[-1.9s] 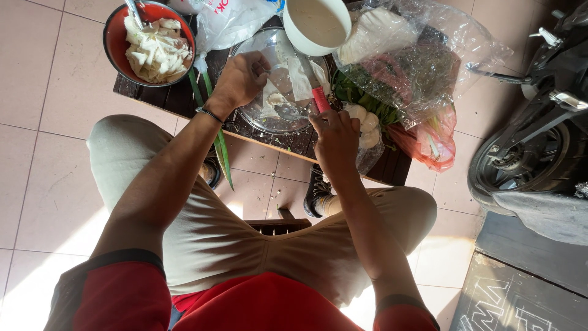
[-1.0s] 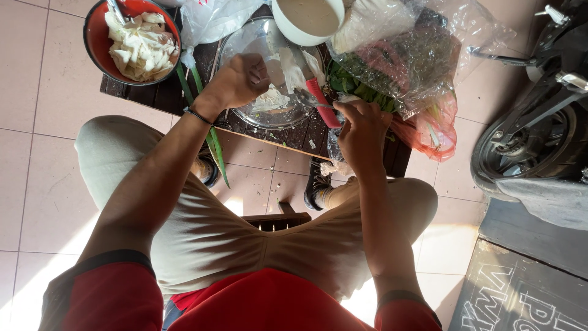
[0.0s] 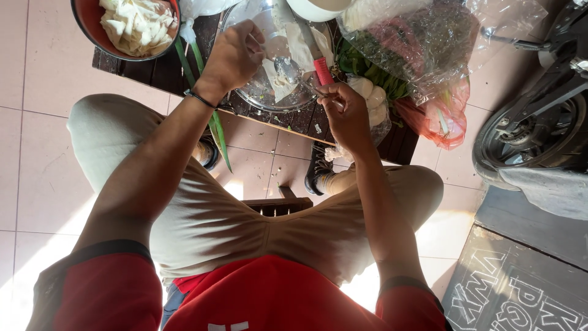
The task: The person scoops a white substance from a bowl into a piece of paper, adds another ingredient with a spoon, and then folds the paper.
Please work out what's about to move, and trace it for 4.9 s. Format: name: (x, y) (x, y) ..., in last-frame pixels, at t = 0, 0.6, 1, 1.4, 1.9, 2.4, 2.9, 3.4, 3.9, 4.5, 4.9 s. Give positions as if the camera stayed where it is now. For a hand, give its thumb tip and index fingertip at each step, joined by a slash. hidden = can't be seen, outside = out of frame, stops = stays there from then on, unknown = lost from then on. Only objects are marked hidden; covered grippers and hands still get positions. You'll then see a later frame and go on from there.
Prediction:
metal spoon: (311, 87) (287, 78) (291, 80) (295, 79) (289, 84) (290, 84) (295, 94) (295, 88) (305, 89) (303, 107) (299, 78)
left hand: (262, 53)/(259, 45) (263, 51)/(259, 43) (261, 47)/(258, 41) (259, 39)/(257, 39) (263, 54)/(263, 52) stops
right hand: (324, 98)/(319, 90) (312, 96)/(307, 88) (314, 94)/(311, 87) (316, 90)/(314, 87) (315, 98)/(306, 90) (318, 99)/(309, 92) (328, 101)/(320, 97) (322, 95)/(321, 92) (340, 96)/(335, 92) (337, 108)/(326, 105) (332, 92)/(320, 84)

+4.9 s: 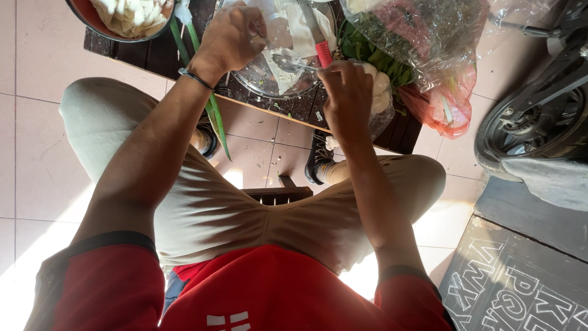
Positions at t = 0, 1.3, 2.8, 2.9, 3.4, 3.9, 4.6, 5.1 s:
metal spoon: (300, 64) (295, 81) (301, 85) (304, 88) (315, 97) (320, 75) (299, 78) (303, 101)
right hand: (334, 80)/(322, 70) (328, 95)/(313, 84) (334, 97)/(323, 86) (338, 99)/(325, 88) (348, 97)/(337, 97) (345, 92)/(342, 90) (330, 85)/(324, 81) (334, 98)/(329, 101)

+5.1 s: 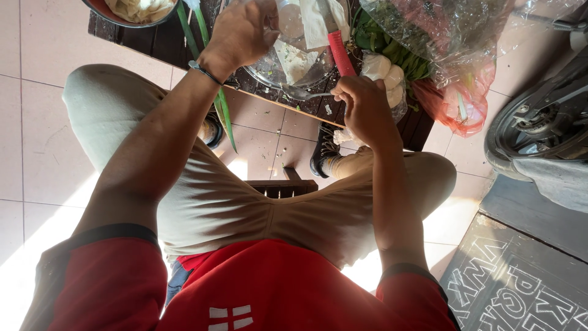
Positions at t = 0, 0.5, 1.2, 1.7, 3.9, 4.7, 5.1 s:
metal spoon: (311, 95) (333, 69) (330, 75) (335, 72) (407, 44) (379, 64) (317, 80)
white bowl: hidden hidden hidden hidden (331, 18) (301, 63) (273, 94)
paper-like wrapper with white filling: (295, 62) (295, 62) (286, 47) (296, 53) (285, 57) hidden hidden
left hand: (274, 30)/(272, 26) (275, 40)/(272, 39) (278, 37)/(273, 38) (283, 31)/(283, 30) outside (301, 10)/(296, 18) (304, 50)/(300, 49)
right hand: (344, 93)/(338, 96) (364, 81)/(358, 73) (365, 77)/(357, 76) (356, 81)/(354, 79) (404, 67)/(411, 51) (391, 79)/(379, 66) (356, 79)/(345, 69)

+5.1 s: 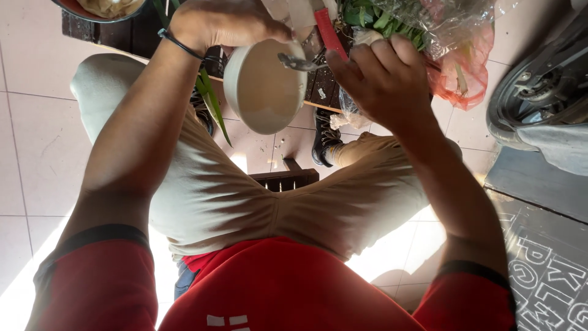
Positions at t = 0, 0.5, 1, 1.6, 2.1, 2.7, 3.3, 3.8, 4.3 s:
metal spoon: (308, 65) (309, 81) (306, 77) (342, 92) (335, 91) (282, 81) (297, 69) (310, 64) (298, 69)
white bowl: (266, 85) (269, 87) (265, 86) (270, 80) (271, 66) (283, 68) (290, 61) (291, 59) (315, 30)
left hand: (293, 36)/(290, 35) (294, 48)/(288, 43) (291, 48)/(283, 45) (283, 27)/(288, 25) (278, 12)/(285, 11) (292, 20)/(297, 17) (299, 14)/(303, 11) (302, 21)/(309, 8) outside
right hand: (348, 61)/(336, 51) (334, 83)/(332, 68) (338, 92)/(328, 76) (370, 105)/(351, 93) (351, 109)/(342, 94) (319, 90)/(297, 81) (328, 80)/(312, 73) (337, 76)/(323, 67) (327, 87)/(307, 76)

